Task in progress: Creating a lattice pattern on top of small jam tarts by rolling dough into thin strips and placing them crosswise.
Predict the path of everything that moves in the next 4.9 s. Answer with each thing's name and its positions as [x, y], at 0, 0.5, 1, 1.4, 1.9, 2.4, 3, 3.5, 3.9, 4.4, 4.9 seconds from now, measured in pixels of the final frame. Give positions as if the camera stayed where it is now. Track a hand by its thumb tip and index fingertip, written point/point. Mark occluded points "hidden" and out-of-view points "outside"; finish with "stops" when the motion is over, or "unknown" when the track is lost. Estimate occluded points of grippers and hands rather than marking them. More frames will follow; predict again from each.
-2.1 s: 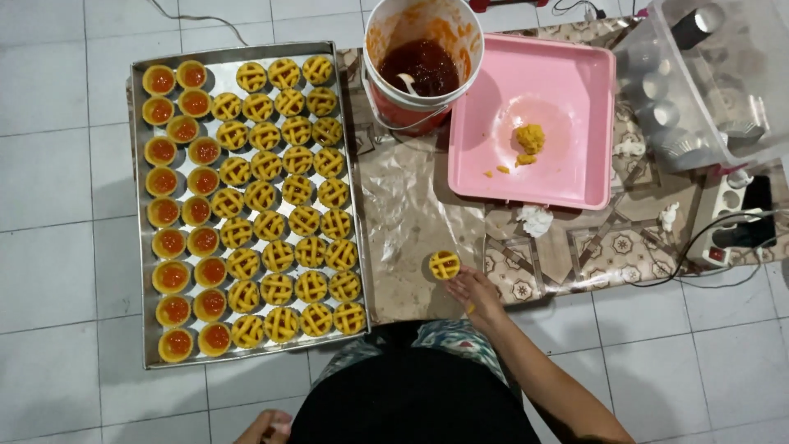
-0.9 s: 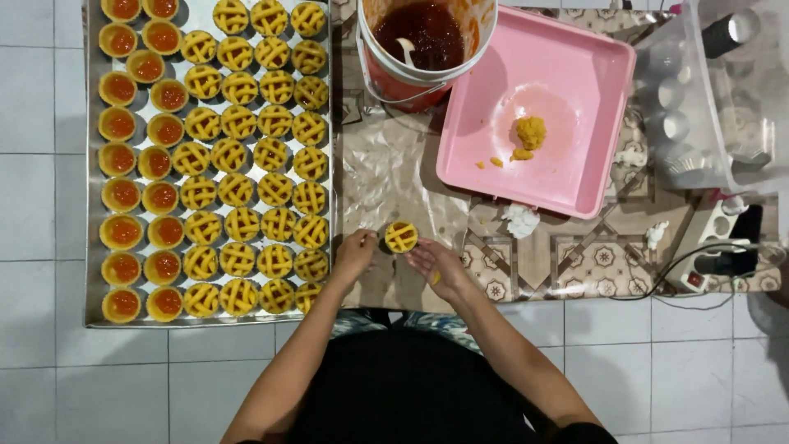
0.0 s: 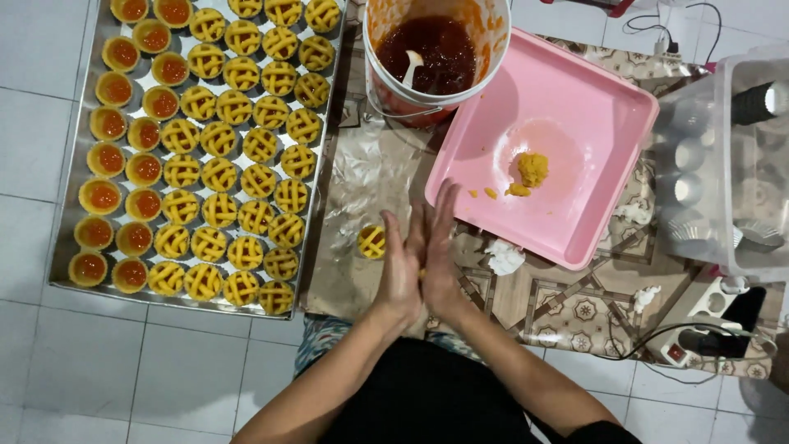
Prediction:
yellow dough strip: [423, 271] [432, 258] [442, 245] [449, 234] hidden hidden hidden [415, 246] [440, 244] hidden hidden
left hand: [380, 209]/[418, 197] [396, 188]/[442, 158] [406, 183]/[457, 159] [396, 174]/[469, 177] [420, 185]/[446, 168] [385, 183]/[434, 163] [388, 190]/[438, 176] [435, 236]/[412, 178] [397, 183]/[468, 185] [390, 182]/[458, 172] [393, 185]/[466, 181]
right hand: [460, 229]/[437, 177] [431, 287]/[455, 216] [399, 341]/[413, 231] [433, 166]/[500, 101] [398, 324]/[401, 259] [391, 306]/[421, 213] [390, 315]/[425, 215] [380, 312]/[398, 213] [408, 178]/[458, 117] [372, 318]/[354, 259] [379, 322]/[359, 266]

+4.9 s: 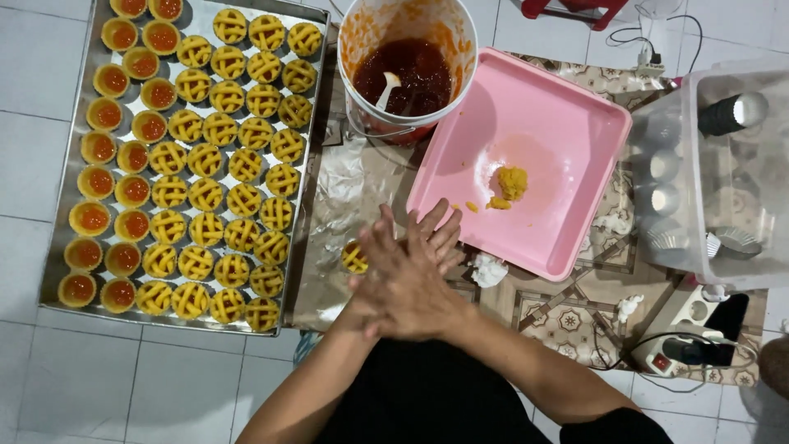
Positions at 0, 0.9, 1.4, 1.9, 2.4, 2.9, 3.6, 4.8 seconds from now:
yellow dough strip: hidden [400, 253] [365, 274] [361, 295] [357, 253] stops
left hand: [370, 198]/[445, 192] [363, 213]/[417, 220] [338, 222]/[396, 223] [341, 292]/[350, 280] [347, 255]/[349, 250] [347, 249]/[349, 246] [350, 241]/[346, 238] [348, 248]/[347, 248]
right hand: [357, 333]/[334, 278] [388, 280]/[390, 205] [374, 291]/[380, 278] [356, 299]/[362, 288] [364, 261]/[369, 257] [371, 257]/[376, 252] [372, 254]/[375, 252] [371, 257]/[372, 256]

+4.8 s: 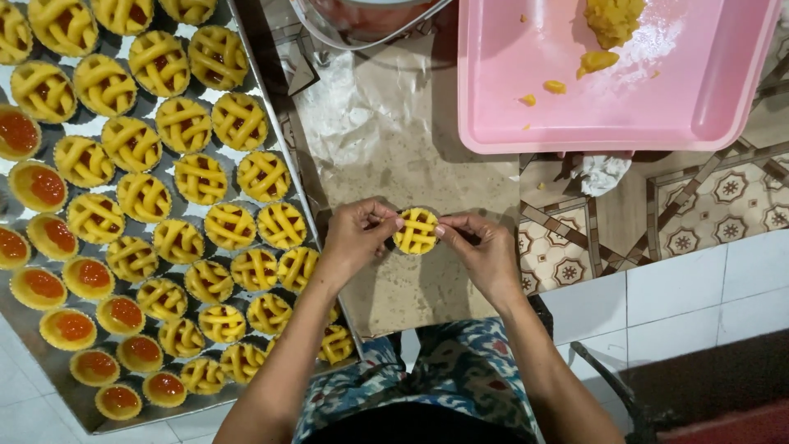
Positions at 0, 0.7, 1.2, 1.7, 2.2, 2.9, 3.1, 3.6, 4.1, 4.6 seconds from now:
lattice-topped jam tart: [415, 231] [416, 232] [416, 235] [390, 246] [390, 246] [366, 256] [370, 259] [369, 241] [241, 285] outside
left hand: [400, 223]/[396, 221] [393, 225]/[396, 221] [389, 224]/[395, 224] [364, 218]/[370, 213] [472, 274]/[466, 235] [420, 292]/[355, 241] [411, 287]/[348, 240] [383, 267]/[346, 234] [268, 301]/[204, 281] outside
right hand: [439, 228]/[438, 223] [441, 226]/[438, 224] [444, 227]/[438, 224] [450, 232]/[440, 225] [490, 239]/[472, 216] [519, 179]/[524, 148] [514, 184]/[498, 168] [468, 235]/[448, 236] [392, 225]/[377, 198] [398, 211]/[393, 185]

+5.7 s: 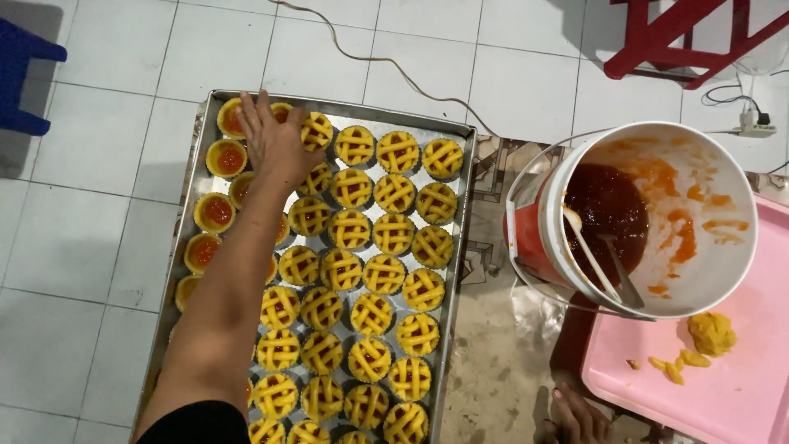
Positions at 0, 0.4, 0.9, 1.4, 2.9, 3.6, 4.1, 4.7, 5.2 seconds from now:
open jam tart: [280, 112] [280, 112] [284, 129] [289, 119] [289, 130] [289, 117] [543, 400] [557, 426] outside
yellow dough strip: hidden hidden hidden hidden hidden hidden [686, 374] [700, 377] [720, 394]
left hand: [321, 156]/[302, 115] [322, 156]/[303, 130] [296, 150]/[270, 109] [300, 147]/[267, 109] [298, 150]/[267, 124] [303, 144]/[264, 98] [544, 436]/[531, 371] outside/[542, 408] outside
right hand: [546, 416]/[556, 394] [545, 420]/[552, 400] [547, 420]/[560, 402] [549, 421]/[564, 398] [559, 433]/[566, 401] [553, 426]/[561, 395] [549, 442]/[569, 400] [680, 385]/[703, 362] [718, 408]/[722, 394]

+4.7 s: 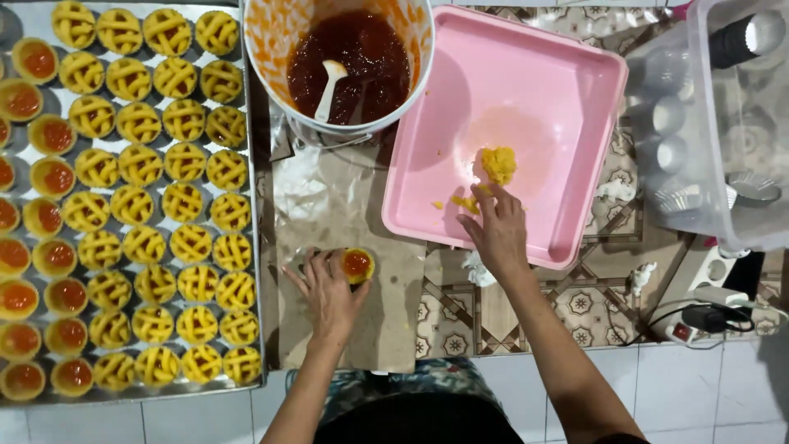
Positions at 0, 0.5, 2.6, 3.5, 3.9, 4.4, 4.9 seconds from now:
open jam tart: [356, 264] [350, 279] stops
yellow dough strip: [472, 203] [473, 209] [447, 319] [435, 302] [430, 295] [423, 278] [424, 277]
left hand: [366, 283]/[340, 250] [388, 297]/[388, 275] [390, 248]/[433, 214] [360, 248]/[420, 209] [365, 248]/[425, 216] [441, 280]/[398, 211] [422, 266]/[411, 202]
right hand: [458, 213]/[472, 189] [471, 220]/[475, 208] [474, 341]/[513, 266] [426, 373]/[415, 272] [447, 289]/[461, 233] [440, 299]/[453, 264] [507, 241]/[509, 214]

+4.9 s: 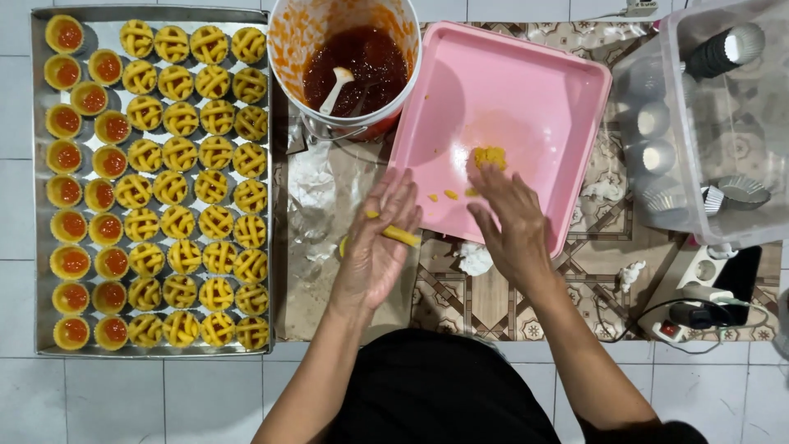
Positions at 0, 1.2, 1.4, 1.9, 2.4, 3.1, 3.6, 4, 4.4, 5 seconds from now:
yellow dough strip: [394, 231] [384, 259] [382, 264] [381, 261] [381, 258] [366, 254] [355, 250] [365, 258] [353, 258] hidden
left hand: [388, 215]/[386, 170] [365, 265]/[364, 199] [336, 223]/[404, 200] [323, 218]/[379, 189] [334, 217]/[396, 198] [337, 259]/[335, 212] [311, 220]/[388, 197] [314, 223]/[377, 189] [319, 222]/[386, 195] [334, 248]/[364, 197]
right hand: [469, 203]/[471, 181] [377, 233]/[416, 163] [386, 266]/[394, 173] [337, 299]/[337, 250] [354, 227]/[385, 178] [327, 329]/[327, 289] [339, 247]/[392, 174] [348, 230]/[377, 174] [338, 340]/[342, 276] [328, 364]/[314, 315]

